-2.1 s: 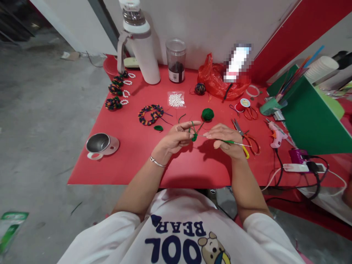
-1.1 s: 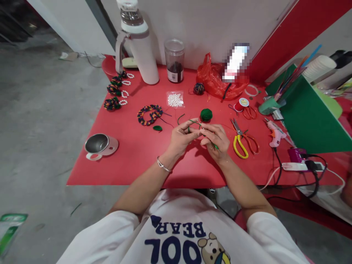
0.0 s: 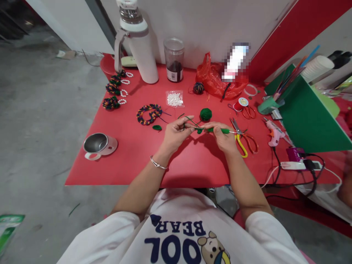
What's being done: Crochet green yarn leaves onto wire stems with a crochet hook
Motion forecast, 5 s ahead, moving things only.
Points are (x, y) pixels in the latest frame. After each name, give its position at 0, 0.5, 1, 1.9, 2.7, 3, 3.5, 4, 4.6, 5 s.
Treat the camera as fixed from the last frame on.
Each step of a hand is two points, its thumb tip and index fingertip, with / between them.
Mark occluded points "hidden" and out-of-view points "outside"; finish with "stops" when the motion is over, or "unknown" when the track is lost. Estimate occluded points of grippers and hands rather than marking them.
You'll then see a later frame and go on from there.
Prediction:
green-handled crochet hook: (218, 130) (219, 131) (220, 131) (219, 131) (216, 134) (213, 138) (210, 141) (218, 139) (217, 134) (217, 132)
right hand: (214, 127)/(204, 127) (213, 127)/(204, 130) (215, 126)/(205, 129) (215, 126)/(205, 128) (208, 131)/(201, 130) (202, 138)/(197, 130) (198, 144)/(196, 135) (205, 143)/(200, 134) (212, 132)/(203, 131) (214, 130)/(203, 129)

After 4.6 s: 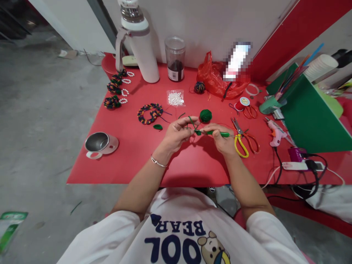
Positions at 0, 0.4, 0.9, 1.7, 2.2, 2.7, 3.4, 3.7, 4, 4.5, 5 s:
green-handled crochet hook: (218, 133) (218, 132) (221, 134) (218, 135) (209, 143) (213, 143) (223, 139) (228, 138) (221, 134) (211, 142) (217, 133)
left hand: (198, 133)/(198, 120) (201, 133)/(197, 117) (199, 135)/(199, 118) (201, 131)/(197, 115) (198, 124)/(195, 117) (200, 132)/(200, 121) (197, 133)/(198, 121) (195, 138)/(200, 126) (202, 136)/(202, 123) (203, 131)/(200, 120) (203, 132)/(200, 118)
right hand: (213, 132)/(203, 131) (215, 130)/(204, 129) (213, 136)/(205, 132) (209, 136)/(202, 130) (196, 143)/(196, 131) (201, 148)/(199, 135) (210, 145)/(204, 135) (216, 146)/(209, 139) (219, 135)/(206, 134) (199, 144)/(197, 131) (211, 133)/(202, 129)

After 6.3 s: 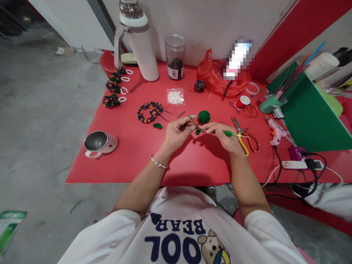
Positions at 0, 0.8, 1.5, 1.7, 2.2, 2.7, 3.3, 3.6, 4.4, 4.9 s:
green-handled crochet hook: (222, 132) (221, 132) (219, 132) (219, 132) (218, 133) (219, 132) (218, 133) (218, 133) (209, 141) (210, 141)
right hand: (215, 129)/(206, 133) (215, 129)/(205, 133) (213, 130)/(204, 134) (212, 130)/(204, 133) (211, 130)/(202, 133) (213, 128)/(204, 131) (211, 130)/(203, 132) (210, 130)/(203, 132) (196, 139)/(195, 132) (196, 140)/(194, 133)

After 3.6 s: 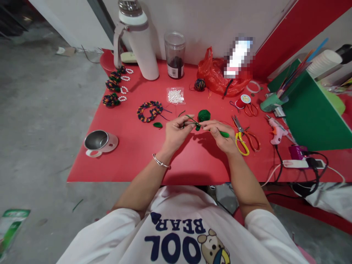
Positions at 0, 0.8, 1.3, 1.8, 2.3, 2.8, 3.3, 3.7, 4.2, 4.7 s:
green-handled crochet hook: (218, 132) (209, 140) (210, 140) (210, 139) (215, 138) (212, 141) stops
left hand: (197, 125)/(195, 117) (199, 124)/(196, 118) (199, 125)/(195, 116) (198, 127)/(196, 117) (196, 125)/(193, 117) (197, 123)/(191, 116) (197, 123)/(191, 114) (197, 123)/(192, 114) (194, 120)/(191, 112) (193, 119)/(190, 111)
right hand: (210, 129)/(203, 131) (196, 138)/(195, 132) (196, 139)/(194, 132) (197, 141)/(197, 129) (200, 140)/(197, 131) (199, 139)/(195, 132) (198, 138)/(195, 130) (196, 139)/(194, 130) (197, 138)/(195, 128) (196, 140)/(193, 131)

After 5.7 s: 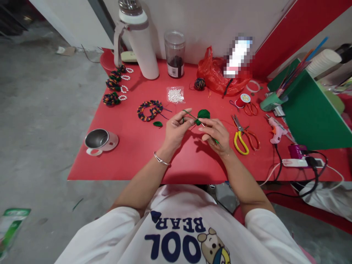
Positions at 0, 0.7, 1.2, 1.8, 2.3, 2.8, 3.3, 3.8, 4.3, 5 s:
green-handled crochet hook: (212, 136) (211, 136) (210, 137) (216, 129) (216, 131) (214, 135) (212, 139) (212, 139) (214, 136) (207, 139)
green crochet leaf in progress: (197, 122) (199, 124) (199, 124) (197, 126) (196, 126) (195, 124) (198, 125) (194, 127) (194, 128) (196, 125)
left hand: (198, 120)/(192, 110) (199, 124)/(194, 110) (198, 124)/(194, 111) (196, 123)/(194, 113) (196, 122)/(194, 113) (197, 121)/(192, 113) (197, 126)/(195, 117) (194, 126)/(192, 117) (192, 127)/(193, 118) (197, 125)/(195, 114)
right hand: (202, 140)/(197, 131) (200, 139)/(197, 130) (202, 142)/(197, 132) (214, 129)/(202, 125) (210, 131)/(200, 127) unknown

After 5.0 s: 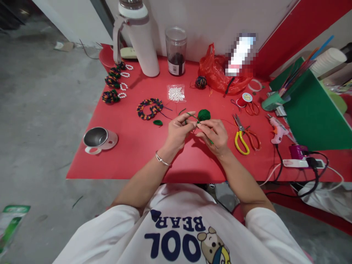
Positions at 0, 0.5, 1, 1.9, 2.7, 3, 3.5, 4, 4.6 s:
green-handled crochet hook: (208, 139) (211, 137) (212, 136) (216, 130) (225, 129) (226, 129) (229, 132) (229, 132) (219, 131)
green crochet leaf in progress: (197, 125) (199, 126) (198, 126) (199, 127) (200, 131) (200, 132) (197, 138) (195, 141) (201, 127)
left hand: (198, 124)/(196, 113) (199, 125)/(197, 113) (198, 124)/(196, 112) (201, 127)/(200, 112) (203, 131)/(202, 112) (203, 132)/(203, 114) (199, 139)/(206, 122) (199, 140)/(207, 127) (202, 128)/(197, 110)
right hand: (197, 135)/(196, 125) (199, 136)/(198, 127) (200, 137)/(198, 127) (213, 131)/(206, 126) (221, 131)/(212, 128) (221, 132)/(213, 129) (222, 139)/(213, 135) (224, 136)/(213, 136) (210, 131)/(204, 125)

